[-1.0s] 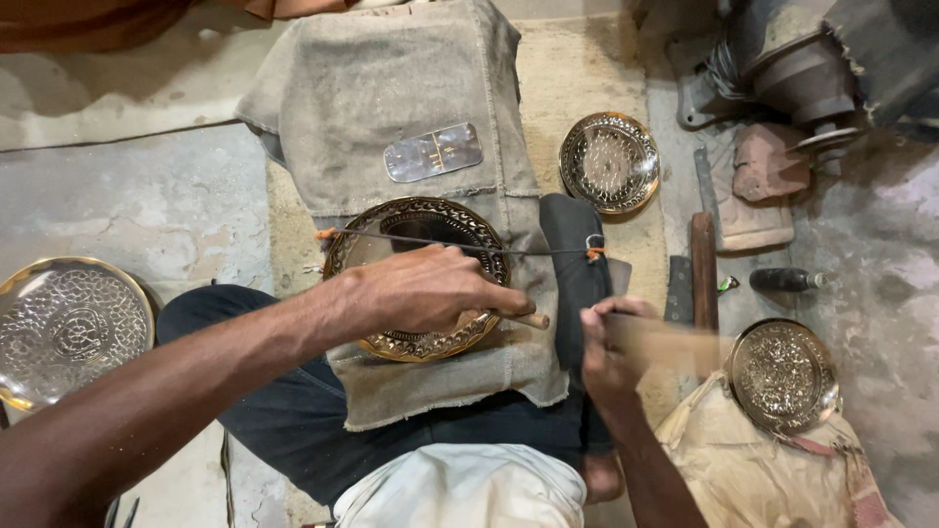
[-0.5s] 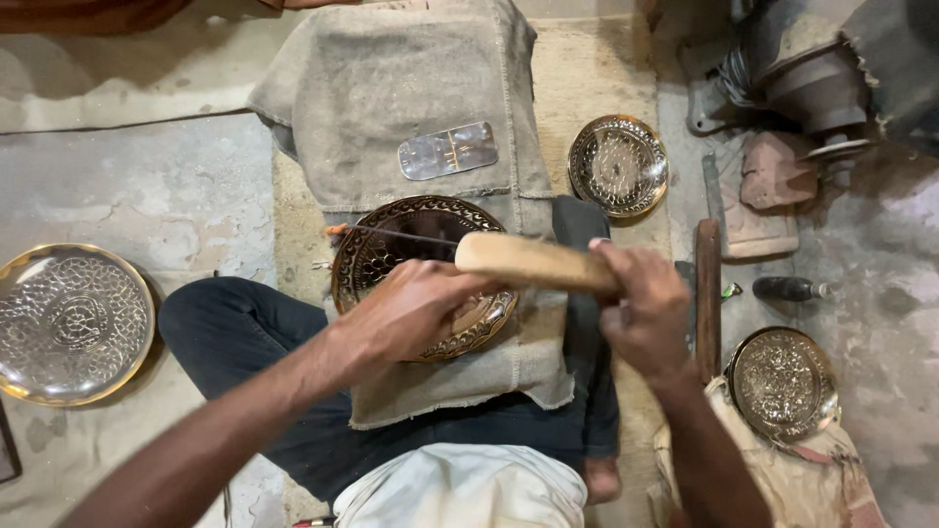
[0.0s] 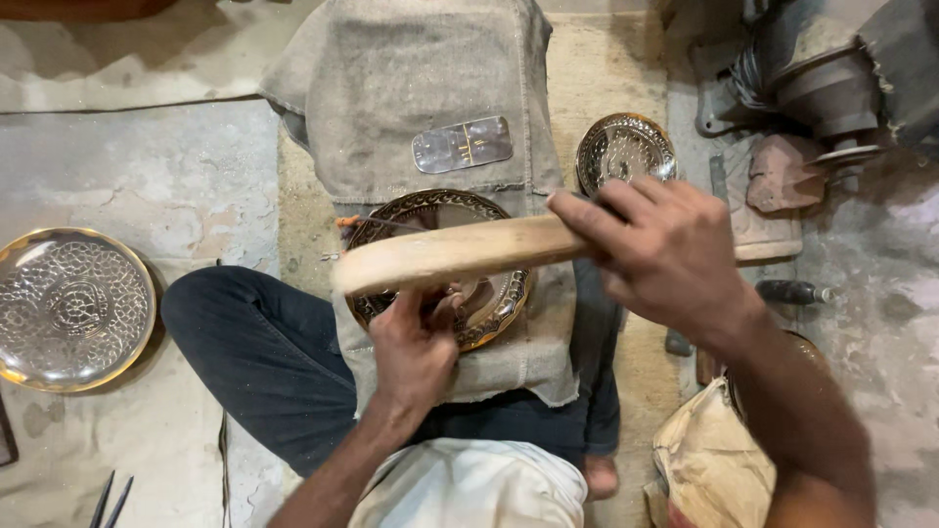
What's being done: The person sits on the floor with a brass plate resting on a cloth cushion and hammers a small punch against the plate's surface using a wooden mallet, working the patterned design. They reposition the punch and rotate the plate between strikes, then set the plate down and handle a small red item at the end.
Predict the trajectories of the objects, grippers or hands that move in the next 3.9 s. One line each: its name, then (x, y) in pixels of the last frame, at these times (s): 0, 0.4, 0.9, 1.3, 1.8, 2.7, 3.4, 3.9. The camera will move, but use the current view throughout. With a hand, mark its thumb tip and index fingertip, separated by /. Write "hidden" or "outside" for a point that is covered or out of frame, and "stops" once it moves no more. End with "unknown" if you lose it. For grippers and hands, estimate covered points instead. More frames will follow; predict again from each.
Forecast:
wooden mallet stick: (477, 249) (427, 250) (481, 213) (588, 239) (663, 310) (405, 235) (564, 216) (561, 289)
small engraving punch: (437, 298) (425, 295) (446, 275) (531, 283) (541, 299) (417, 287) (493, 258) hidden
left hand: (446, 301)/(441, 272) (450, 294)/(424, 272) (443, 301)/(457, 264) (480, 286)/(544, 273) (469, 285)/(539, 293) (445, 296)/(423, 285) (440, 294)/(489, 239) (454, 298)/(524, 276)
right hand: (576, 246)/(554, 197) (538, 216)/(521, 188) (593, 232)/(572, 189) (593, 282)/(621, 255) (605, 281)/(630, 273) (536, 224)/(524, 194) (581, 263)/(601, 244) (592, 316)/(597, 297)

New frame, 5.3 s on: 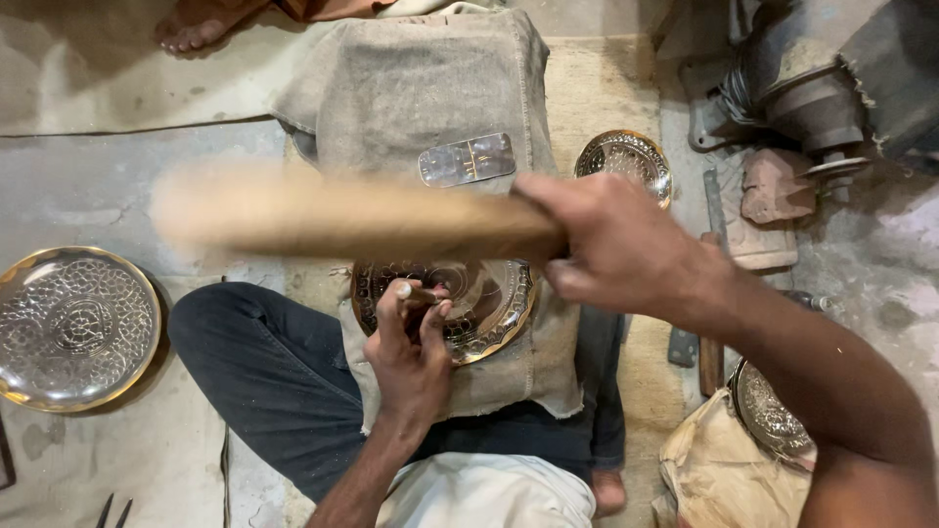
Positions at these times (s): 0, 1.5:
wooden mallet stick: (374, 216) (647, 344)
small engraving punch: (417, 295) (469, 419)
left hand: (441, 308)/(418, 285) (484, 434)/(486, 403)
right hand: (539, 245)/(513, 220) (577, 412)/(601, 393)

